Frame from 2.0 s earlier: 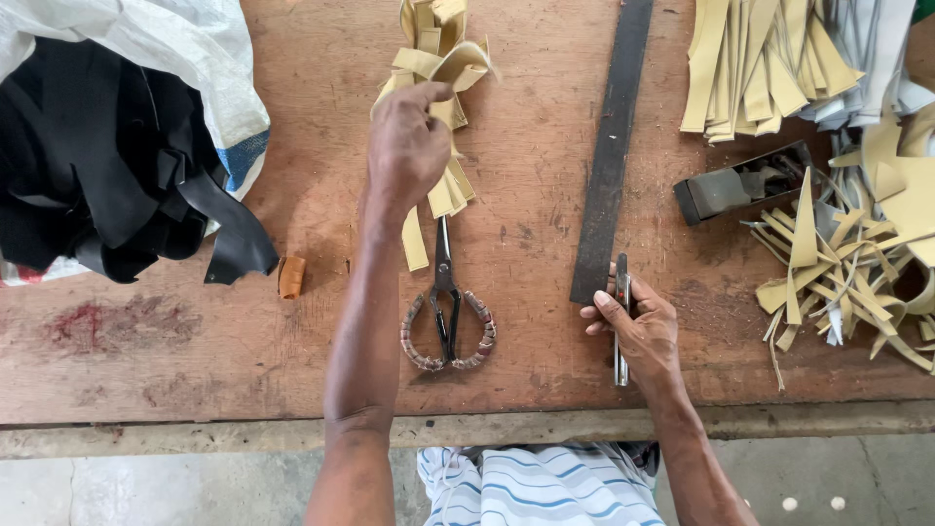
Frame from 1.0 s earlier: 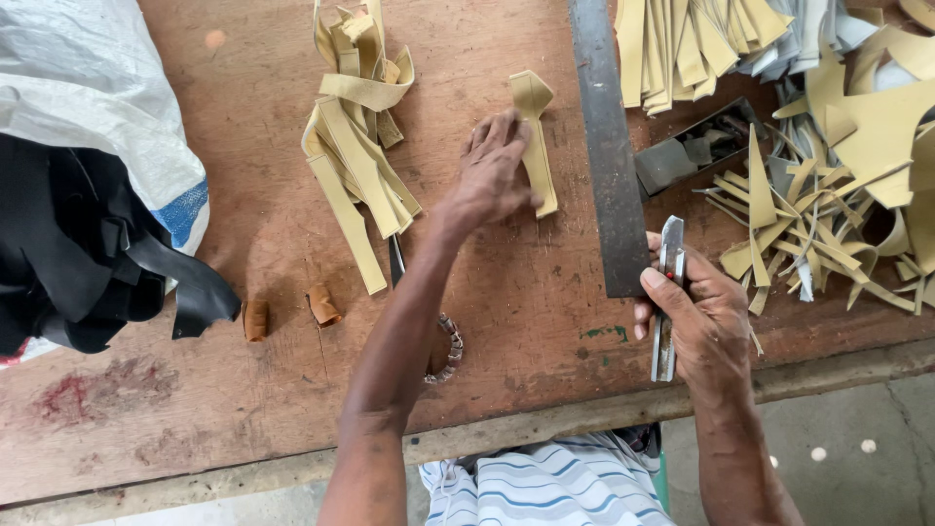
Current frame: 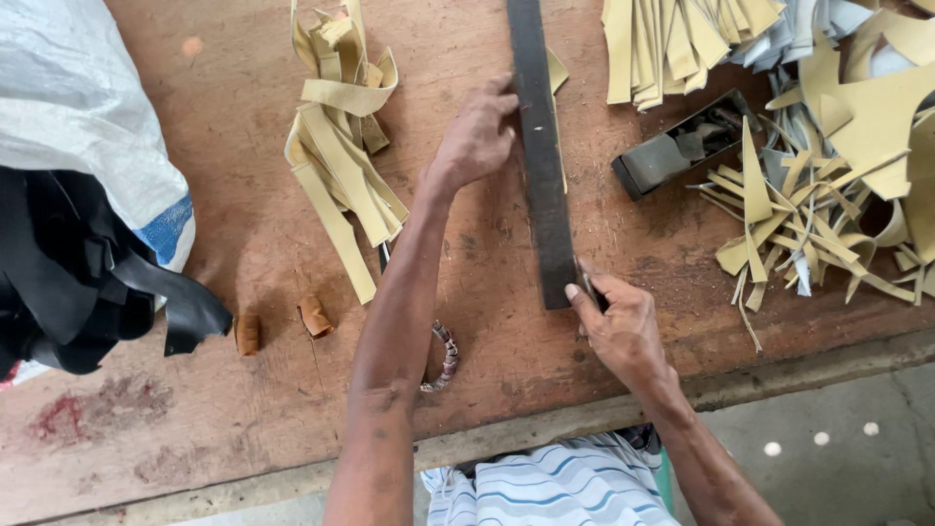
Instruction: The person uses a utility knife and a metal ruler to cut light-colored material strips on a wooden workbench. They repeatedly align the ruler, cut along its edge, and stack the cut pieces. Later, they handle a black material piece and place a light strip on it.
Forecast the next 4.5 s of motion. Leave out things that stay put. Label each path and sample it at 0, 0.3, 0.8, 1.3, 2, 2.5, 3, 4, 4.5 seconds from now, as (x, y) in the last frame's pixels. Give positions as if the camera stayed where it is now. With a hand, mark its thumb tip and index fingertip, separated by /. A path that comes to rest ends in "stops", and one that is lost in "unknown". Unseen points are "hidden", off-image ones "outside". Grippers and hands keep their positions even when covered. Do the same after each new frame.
silver utility knife: (592, 292) (574, 303) (569, 306) (565, 307) (563, 308) (565, 308) stops
left hand: (538, 137)/(531, 78) (545, 147)/(528, 79) (541, 154)/(527, 84) (540, 189)/(527, 84) (529, 203)/(523, 82) (527, 206)/(524, 82) (528, 207)/(525, 81) (535, 203)/(528, 82) (537, 201)/(530, 80)
right hand: (574, 294)/(576, 260) (531, 325)/(569, 259) (534, 316)/(568, 256) (537, 314)/(570, 257) (533, 317)/(565, 258) (535, 314)/(566, 257) stops

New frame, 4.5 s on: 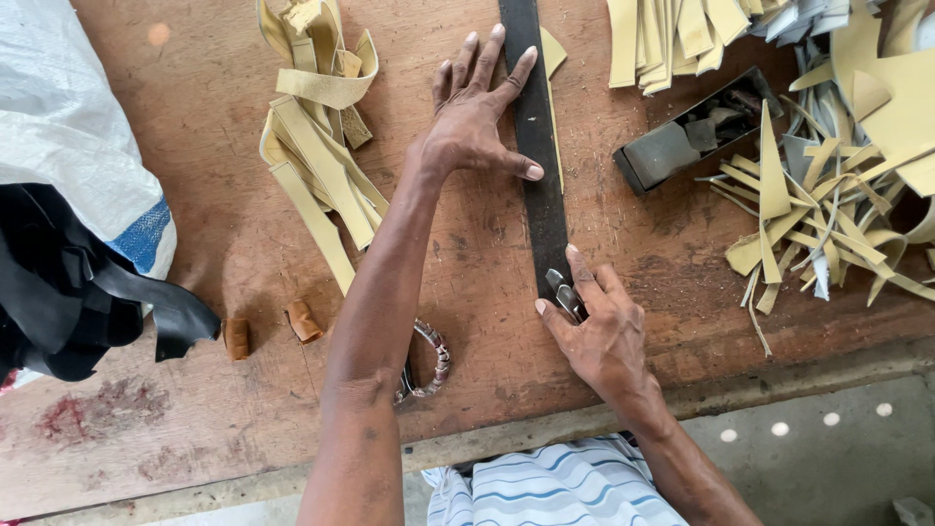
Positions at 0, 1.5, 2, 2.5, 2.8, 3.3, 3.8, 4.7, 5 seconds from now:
long dark metal ruler: (535, 137) (556, 118) (562, 119) (564, 124) (569, 125) (571, 125) (565, 128) (566, 124) (571, 122)
silver utility knife: (570, 301) (610, 57) (618, 55) (626, 53) (635, 89) (637, 204) (649, 256) (635, 49) (643, 116)
left hand: (536, 190)/(529, 56) (572, 176)/(558, 38) (580, 183)/(568, 43) (588, 179)/(573, 40) (582, 167)/(577, 39) (579, 176)/(574, 70) (584, 180)/(570, 45) (585, 179)/(578, 50) (583, 177)/(585, 57)
right hand: (539, 307)/(573, 248) (590, 36)/(581, 46) (586, 27)/(593, 40) (595, 29)/(603, 35) (607, 65)/(617, 68) (613, 174)/(610, 185) (638, 222)/(638, 223) (601, 32)/(612, 25) (613, 90)/(619, 80)

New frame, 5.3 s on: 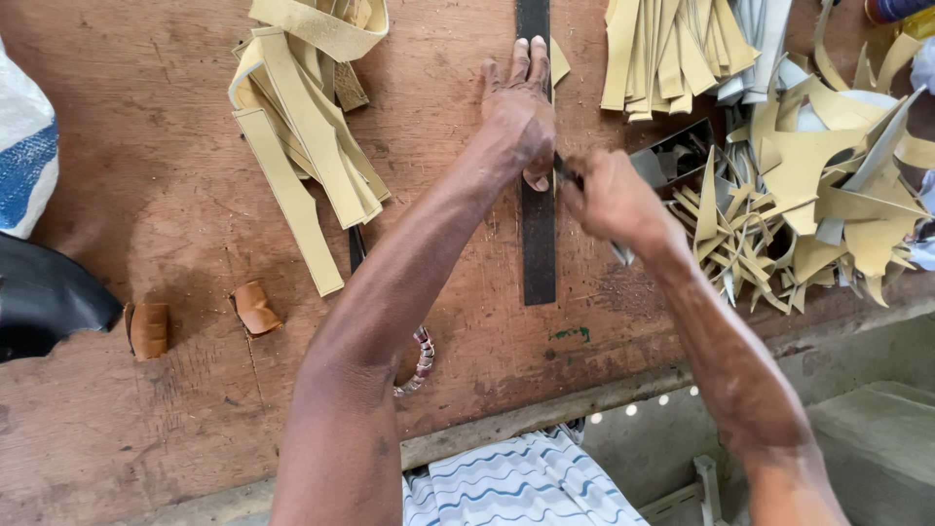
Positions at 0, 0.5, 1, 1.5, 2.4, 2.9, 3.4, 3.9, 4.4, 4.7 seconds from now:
long dark metal ruler: (536, 131) (535, 131) (536, 129) (537, 131) (494, 131) (503, 113) stops
silver utility knife: (592, 207) (612, 187) (586, 73) (613, 77) (641, 251) (546, 284) (544, 282) (541, 291) (528, 307) (564, 165)
tan strip with flared end: (554, 111) (554, 111) (554, 111) (554, 111) (535, 99) (556, 76) outside (599, 12) stops
left hand: (541, 188)/(537, 82) (533, 188)/(533, 72) (534, 190)/(539, 62) (535, 191)/(534, 54) (525, 129)/(492, 100) (523, 66)/(513, 50) (568, 16)/(546, 6) (447, 285)/(409, 235) (482, 273)/(444, 224) (499, 275)/(456, 218)
right hand: (574, 186)/(564, 181) (601, 152)/(601, 169) (558, 36)/(557, 53) (583, 78)/(593, 63) (626, 259)/(635, 232) (525, 277)/(538, 254) (524, 273)/(534, 253) (528, 278)/(526, 259) (505, 300)/(500, 269) (541, 143)/(543, 125)

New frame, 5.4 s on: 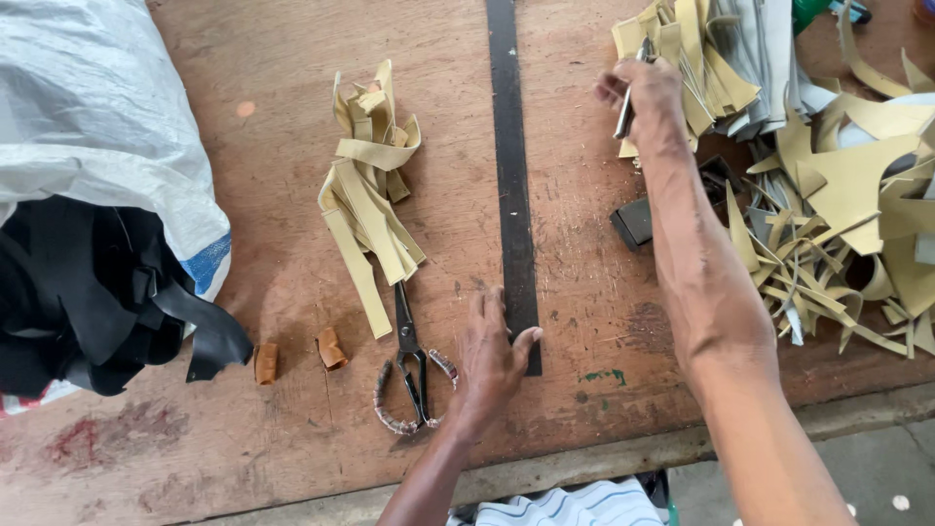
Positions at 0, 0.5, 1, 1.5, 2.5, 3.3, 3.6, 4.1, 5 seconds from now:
long dark metal ruler: (514, 183) (514, 183) (526, 192) (536, 191) (592, 187) (574, 195) (547, 204) (550, 205) (533, 193)
silver utility knife: (633, 91) (604, 330) (599, 352) (604, 336) (686, 323) (656, 331) (622, 354) (625, 350) (586, 320)
tan strip with flared end: (625, 73) (610, 102) stops
straight tan strip: hidden hidden hidden hidden (499, 219) (531, 168) (523, 171) (526, 186) (536, 183)
left hand: (542, 330)/(505, 286) (527, 378)/(488, 317) (540, 319)/(541, 288) (487, 250)/(474, 250) (489, 171)/(464, 138) (542, 224)/(527, 164) (526, 219)/(515, 149) (526, 210)/(510, 143) (509, 207)/(489, 136)
right hand: (617, 59)/(617, 57) (577, 296)/(569, 282) (575, 343)/(577, 316) (577, 316)/(573, 291) (673, 295)/(661, 268) (635, 312)/(626, 283) (596, 337)/(592, 306) (603, 331)/(597, 306) (563, 317)/(569, 288)

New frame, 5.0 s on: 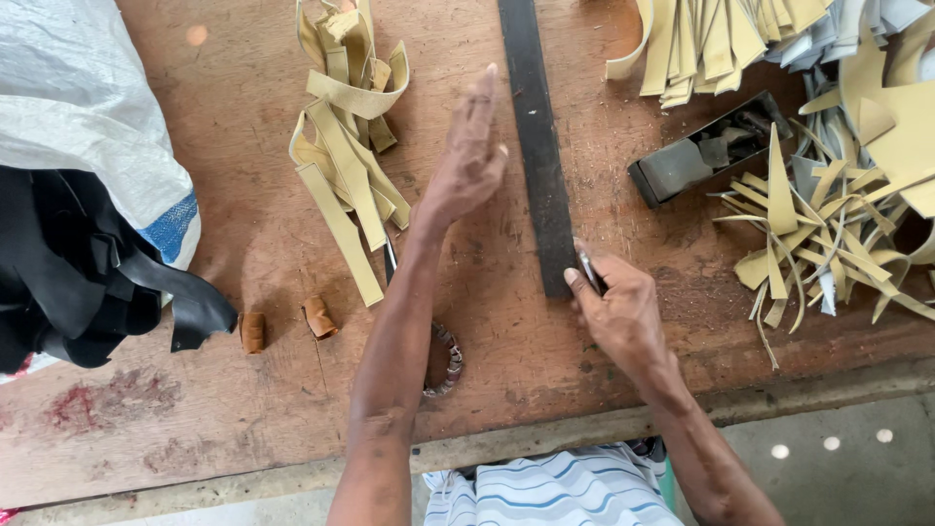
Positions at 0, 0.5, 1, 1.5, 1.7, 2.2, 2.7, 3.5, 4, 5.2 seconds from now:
silver utility knife: (592, 278) (574, 289) (574, 294) (571, 294) (571, 296) (571, 295) (570, 292) (582, 285) (733, 205) (698, 204)
left hand: (511, 150)/(489, 65) (539, 141)/(520, 78) (539, 152)/(519, 84) stops
right hand: (568, 275)/(575, 242) (539, 303)/(573, 239) (540, 308)/(571, 245) (538, 308)/(570, 241) (537, 309)/(570, 244) (536, 309)/(568, 241) (538, 305)/(571, 244) (564, 296)/(580, 235) (719, 219)/(698, 190) (732, 203)/(690, 186)

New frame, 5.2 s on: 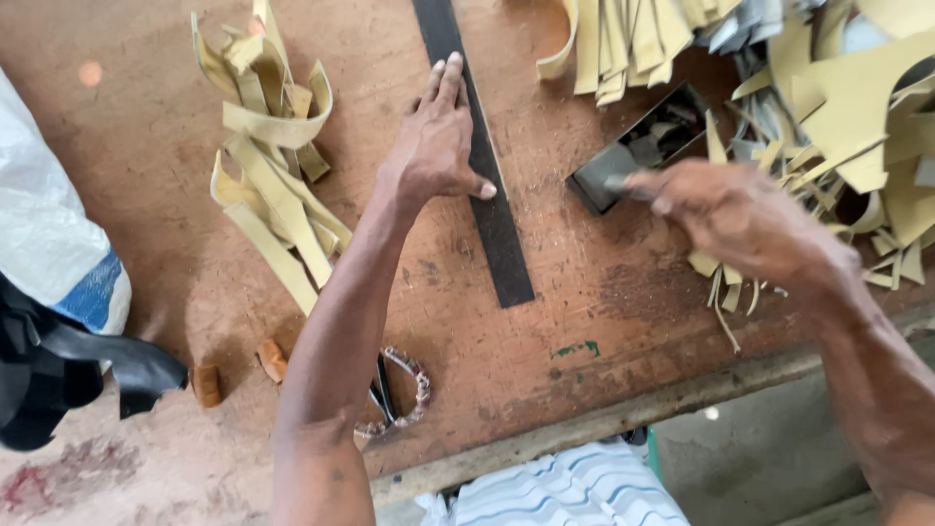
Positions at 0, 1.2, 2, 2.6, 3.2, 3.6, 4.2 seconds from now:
long dark metal ruler: (475, 142) (488, 128) (505, 124) stops
silver utility knife: (650, 193) (615, 126) (537, 50) (558, 107) (572, 222) (598, 233) (543, 45)
left hand: (483, 199)/(448, 87) (509, 193)/(465, 57) (518, 185)/(490, 92) (521, 186)/(503, 67) (522, 183)/(502, 109) (523, 188)/(484, 62) (524, 190)/(493, 70)
right hand: (683, 189)/(640, 175) (599, 106)/(600, 106) (505, 33)/(506, 48) (529, 91)/(532, 93) (559, 202)/(548, 183) (579, 205)/(573, 211) (512, 27)/(504, 34)

